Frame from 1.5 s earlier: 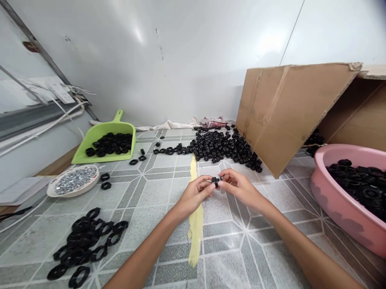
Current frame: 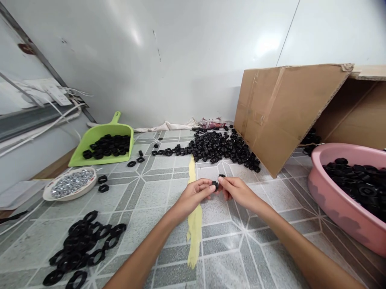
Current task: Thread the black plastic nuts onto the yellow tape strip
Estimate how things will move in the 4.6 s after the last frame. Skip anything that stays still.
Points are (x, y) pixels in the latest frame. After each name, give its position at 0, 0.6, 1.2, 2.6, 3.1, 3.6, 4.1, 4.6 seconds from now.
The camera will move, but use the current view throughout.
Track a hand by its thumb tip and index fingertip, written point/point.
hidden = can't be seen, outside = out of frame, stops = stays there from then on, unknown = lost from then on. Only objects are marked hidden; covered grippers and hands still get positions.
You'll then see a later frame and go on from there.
black plastic nut: hidden hidden hidden hidden (194, 158) (202, 172) (198, 179) (199, 181)
left hand: (217, 187)/(217, 186) (215, 186)/(216, 185) (217, 188)/(218, 185) (213, 190)/(213, 178) (174, 167)/(172, 164) (179, 158)/(180, 160) (198, 181)/(197, 176) (199, 184)/(201, 178)
right hand: (218, 179)/(221, 191) (216, 185)/(217, 187) (217, 178)/(219, 193) (318, 200)/(315, 190) (195, 162)/(193, 159) (200, 172)/(200, 171) (199, 179)/(198, 177) (202, 185)/(200, 180)

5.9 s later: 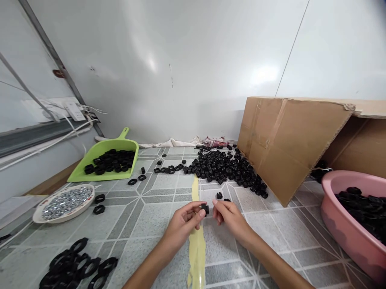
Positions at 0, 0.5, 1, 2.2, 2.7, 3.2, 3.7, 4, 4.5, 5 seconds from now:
black plastic nut: (205, 210) (206, 209) (207, 209) (209, 212) (214, 223) (217, 224) (213, 211) (209, 212) (230, 214) outside
left hand: (206, 211)/(207, 204) (206, 209)/(207, 204) (207, 211)/(207, 205) (212, 218)/(215, 215) (217, 230)/(216, 221) (211, 233)/(219, 217) (179, 182)/(182, 184) (180, 172)/(177, 175) (202, 207)/(197, 205) (198, 205)/(200, 201)
right hand: (213, 200)/(215, 218) (209, 209)/(210, 209) (209, 213)/(210, 209) (211, 208)/(214, 224) (213, 209)/(225, 232) (209, 208)/(218, 230) (208, 208)/(207, 209) (204, 212)/(203, 210) (225, 220)/(222, 208) (378, 224)/(376, 213)

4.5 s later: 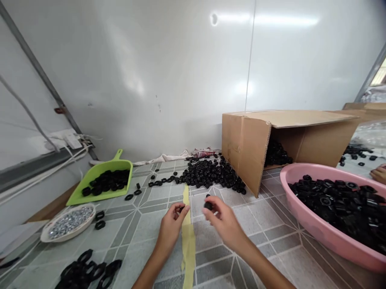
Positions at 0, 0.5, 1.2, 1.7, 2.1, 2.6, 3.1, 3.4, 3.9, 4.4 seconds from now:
black plastic nut: (209, 206) (314, 204) hidden hidden hidden hidden hidden hidden hidden hidden
black plastic nut: (180, 210) (183, 211) (182, 207) (183, 207) (185, 209) (183, 206) (195, 208) (197, 208) (196, 209) (200, 214)
left hand: (190, 207)/(187, 207) (187, 206)/(189, 203) (187, 207)/(184, 210) (188, 208)/(186, 203) (190, 209)/(189, 206) (186, 205)/(189, 206) (197, 213)/(198, 208) (197, 210)/(201, 209) (196, 211)/(201, 209) (199, 215)/(204, 211)
right hand: (205, 210)/(203, 204) (295, 194)/(296, 187) (205, 187)/(205, 186) (194, 185)/(202, 187) (197, 185)/(199, 183) (195, 185)/(198, 183) (197, 212)/(198, 207) (200, 212)/(200, 208) (203, 214)/(198, 211) (202, 210)/(206, 222)

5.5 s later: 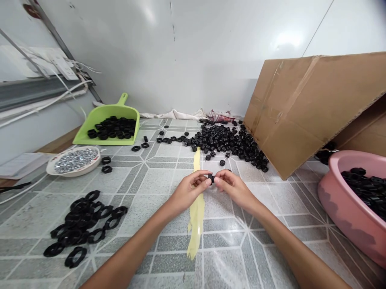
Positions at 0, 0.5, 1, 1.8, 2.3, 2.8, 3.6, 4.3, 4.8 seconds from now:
black plastic nut: (211, 178) (211, 178) (210, 178) (218, 188) hidden hidden hidden hidden hidden
black plastic ring nut: (228, 172) (228, 172) (228, 172) (228, 172) (228, 172) (228, 172) (225, 162) (209, 175) (207, 177)
left hand: (213, 181)/(214, 175) (212, 181)/(213, 175) (212, 182)/(214, 176) (220, 195)/(219, 186) (222, 202)/(219, 191) (222, 202)/(220, 198) (204, 176)/(207, 169) (207, 175)/(213, 174) (207, 178)/(212, 175)
right hand: (215, 178)/(215, 181) (214, 182)/(214, 179) (214, 182)/(214, 183) (218, 179)/(221, 189) unknown

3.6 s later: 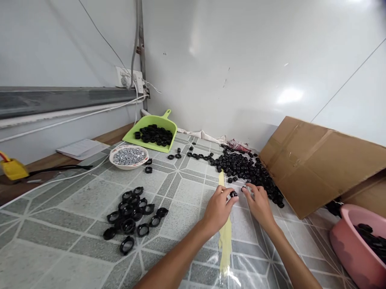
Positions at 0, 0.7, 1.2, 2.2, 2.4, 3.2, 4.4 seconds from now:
black plastic ring nut: (245, 189) (236, 198) (234, 199) (235, 199) (235, 197) (235, 198) (237, 200)
left hand: (237, 197)/(237, 192) (241, 197)/(241, 197) (241, 199)/(241, 198) (239, 194)/(237, 207) (241, 197)/(240, 199) (240, 197)/(240, 199) (243, 197)/(241, 206)
right hand: (244, 190)/(244, 187) (241, 200)/(238, 196) (242, 203)/(238, 199) (242, 204)/(240, 200) (241, 201)/(239, 202) (244, 196)/(240, 204) (244, 196)/(242, 206)

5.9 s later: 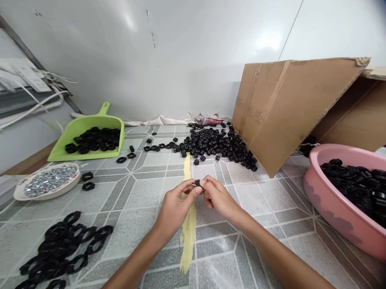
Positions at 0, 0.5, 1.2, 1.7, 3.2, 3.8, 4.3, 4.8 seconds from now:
black plastic ring nut: (197, 183) (207, 175) hidden hidden hidden hidden hidden hidden
black plastic ring nut: hidden hidden hidden hidden (193, 165) (196, 176) stops
black plastic nut: hidden hidden hidden hidden (203, 172) (210, 184) (208, 177) (203, 173)
left hand: (199, 189)/(198, 181) (200, 191)/(200, 176) (202, 191)/(197, 180) (187, 178)/(188, 177) (177, 174)/(185, 174) (197, 175)/(199, 178) (197, 177)/(200, 173) (197, 177)/(200, 175)
right hand: (201, 181)/(206, 192) (204, 179)/(209, 176) unknown

